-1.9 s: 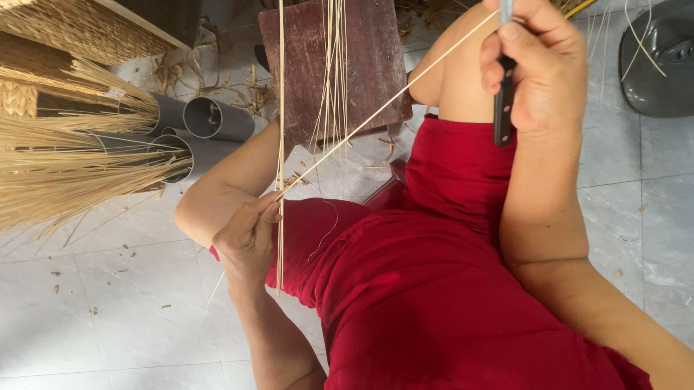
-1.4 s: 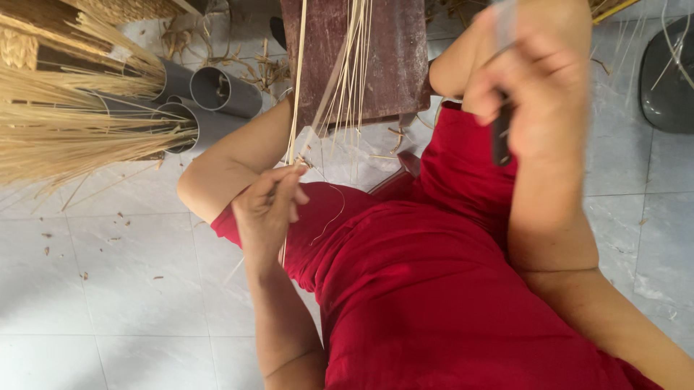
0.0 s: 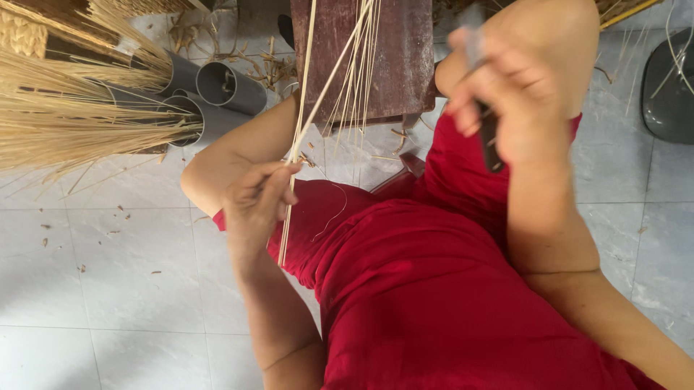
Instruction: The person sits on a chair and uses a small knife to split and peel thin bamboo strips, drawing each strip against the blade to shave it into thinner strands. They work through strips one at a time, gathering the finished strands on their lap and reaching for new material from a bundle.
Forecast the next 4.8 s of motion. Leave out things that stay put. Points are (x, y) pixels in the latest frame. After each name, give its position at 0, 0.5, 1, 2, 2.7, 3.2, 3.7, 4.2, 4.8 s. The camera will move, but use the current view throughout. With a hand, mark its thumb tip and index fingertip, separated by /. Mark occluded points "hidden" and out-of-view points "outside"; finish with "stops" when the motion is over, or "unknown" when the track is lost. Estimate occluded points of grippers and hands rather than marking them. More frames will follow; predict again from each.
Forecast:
small black-handled knife: (481, 95) (422, 131) (536, 73) (465, 99) (405, 159) (392, 164) (406, 153) (385, 161) (421, 130)
thin bamboo strip: (327, 87) (382, 116) (381, 116) (379, 124) (361, 122) (370, 133) (378, 132) (374, 126) (383, 116)
left hand: (284, 172)/(293, 168) (327, 175)/(335, 173) (276, 193)/(284, 190) (311, 188)/(319, 185) (327, 172)/(338, 165) (341, 174)/(352, 168) (347, 176)/(358, 171) (347, 172)/(358, 167) (338, 172)/(348, 165)
right hand: (488, 73)/(471, 53) (413, 115)/(392, 101) (549, 34)/(541, 19) (466, 77)/(448, 66) (406, 136)/(385, 110) (385, 146)/(366, 132) (402, 129)/(384, 110) (386, 144)/(367, 132) (405, 115)/(388, 104)

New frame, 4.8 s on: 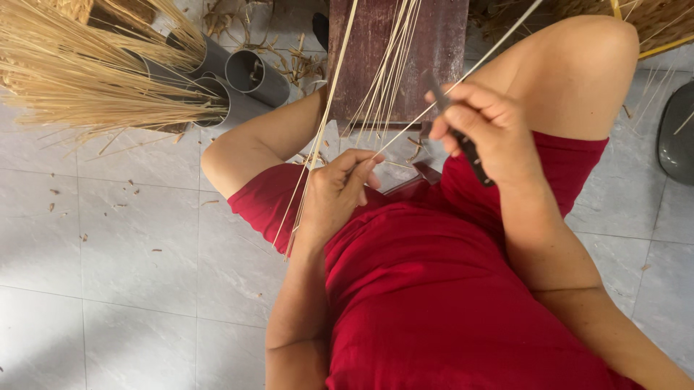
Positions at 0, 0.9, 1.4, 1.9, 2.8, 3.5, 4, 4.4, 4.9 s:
small black-handled knife: (459, 130) (446, 138) (452, 124) (449, 126) (455, 117) (433, 140) (429, 142) (456, 117) (447, 144)
thin bamboo strip: (423, 113) (417, 114) (417, 111) (415, 114) (425, 101) (416, 102) (411, 112) (406, 112) (405, 104)
left hand: (372, 161)/(381, 156) (375, 159)/(383, 151) (368, 164)/(374, 160) (366, 160)/(370, 154) (379, 150)/(383, 148) (376, 152)/(383, 154) (355, 165)/(371, 178) (339, 168)/(352, 178) (351, 156)/(359, 159)
right hand: (445, 113)/(429, 102) (433, 120)/(416, 109) (440, 107)/(424, 97) (439, 112)/(424, 97) (443, 103)/(427, 91) (422, 124)/(404, 105) (421, 120)/(405, 114) (450, 97)/(435, 87) (441, 127)/(426, 114)

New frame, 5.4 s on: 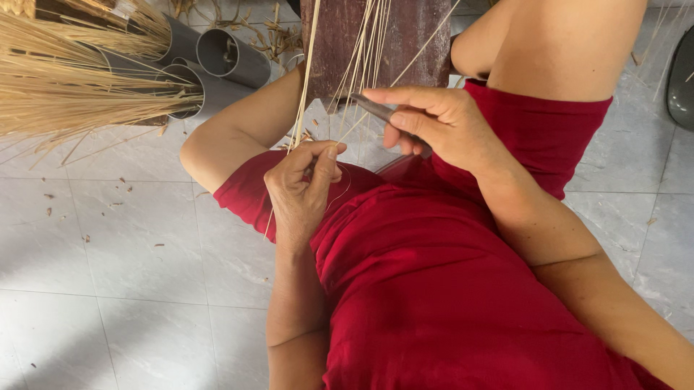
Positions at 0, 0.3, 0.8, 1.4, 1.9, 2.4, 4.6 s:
small black-handled knife: (403, 124) (467, 79) (440, 86) (418, 112) (407, 121) (427, 101) outside
thin bamboo strip: (390, 87) (376, 75) (374, 90) (395, 73) (390, 82) (388, 91) hidden
left hand: (330, 147)/(337, 146) (315, 147)/(324, 148) (300, 160)/(307, 159) (340, 138)/(345, 131) (355, 138)/(361, 128) (339, 148)/(344, 138) outside
right hand: (400, 112)/(377, 87) (455, 55)/(444, 17) (428, 62)/(409, 45) (409, 86)/(389, 70) (404, 98)/(384, 85) (426, 72)/(409, 59) outside

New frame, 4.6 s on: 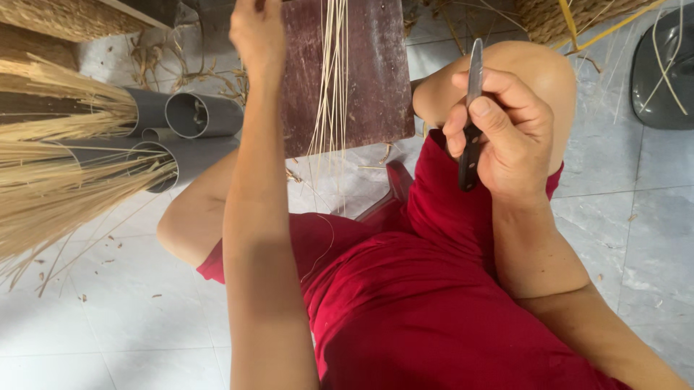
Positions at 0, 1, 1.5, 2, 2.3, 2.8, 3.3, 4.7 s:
small black-handled knife: (473, 114) (443, 153) (443, 158) (404, 203) (395, 209) (410, 203) (533, 167) (476, 191)
thin bamboo strip: hidden (261, 116) (252, 118) (299, 185) (351, 213) (350, 216) (315, 223) (313, 212)
left hand: outside (256, 126)/(260, 127) (246, 126)/(252, 126) (293, 194)/(295, 187) (320, 251)/(322, 246) (316, 252)/(318, 246) (262, 281)/(264, 274) (272, 275)/(281, 272)
right hand: (481, 100)/(464, 87) (447, 133)/(432, 115) (444, 136)/(429, 120) (393, 185)/(374, 157) (384, 194)/(365, 175) (402, 186)/(382, 173) (556, 118)/(546, 123) (481, 163)/(480, 130)

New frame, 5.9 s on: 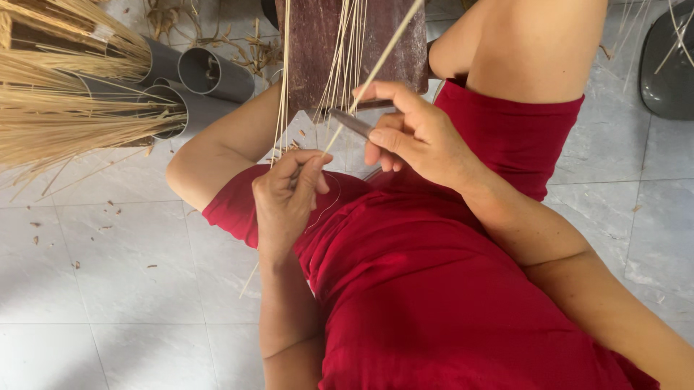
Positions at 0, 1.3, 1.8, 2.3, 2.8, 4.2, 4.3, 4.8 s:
small black-handled knife: (380, 139) (371, 141) (403, 138) (381, 139) (390, 139) (381, 141) (402, 115) (403, 111)
thin bamboo strip: (345, 122) (357, 121) (368, 116) (364, 116) (367, 110) (361, 108) (369, 103) (372, 100)
left hand: (319, 159)/(326, 157) (336, 150)/(342, 145) (344, 147)/(350, 142) (343, 150)/(349, 147) (347, 148)/(353, 141) (340, 151)/(344, 146) stops
right hand: (376, 129)/(361, 100) (371, 129)/(355, 115) (387, 125)/(368, 107) (376, 129)/(358, 119) (377, 121)/(361, 109) (368, 127)/(352, 124) (389, 92)/(371, 84) (391, 90)/(374, 82)

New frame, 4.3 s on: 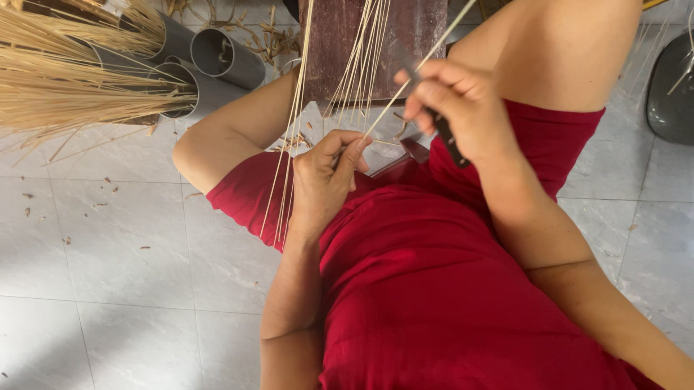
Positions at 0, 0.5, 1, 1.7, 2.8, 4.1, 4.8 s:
small black-handled knife: (432, 108) (432, 104) (452, 81) (420, 122) (433, 97) (399, 137) (440, 96)
thin bamboo strip: (399, 93) (402, 91) (406, 88) (399, 82) (401, 81) (404, 78) (406, 79)
right hand: (421, 84)/(403, 74) (423, 82)/(405, 73) (444, 59)/(427, 49) (409, 103)/(392, 84) (423, 76)/(408, 65) (391, 122)/(374, 106) (432, 71)/(413, 59)

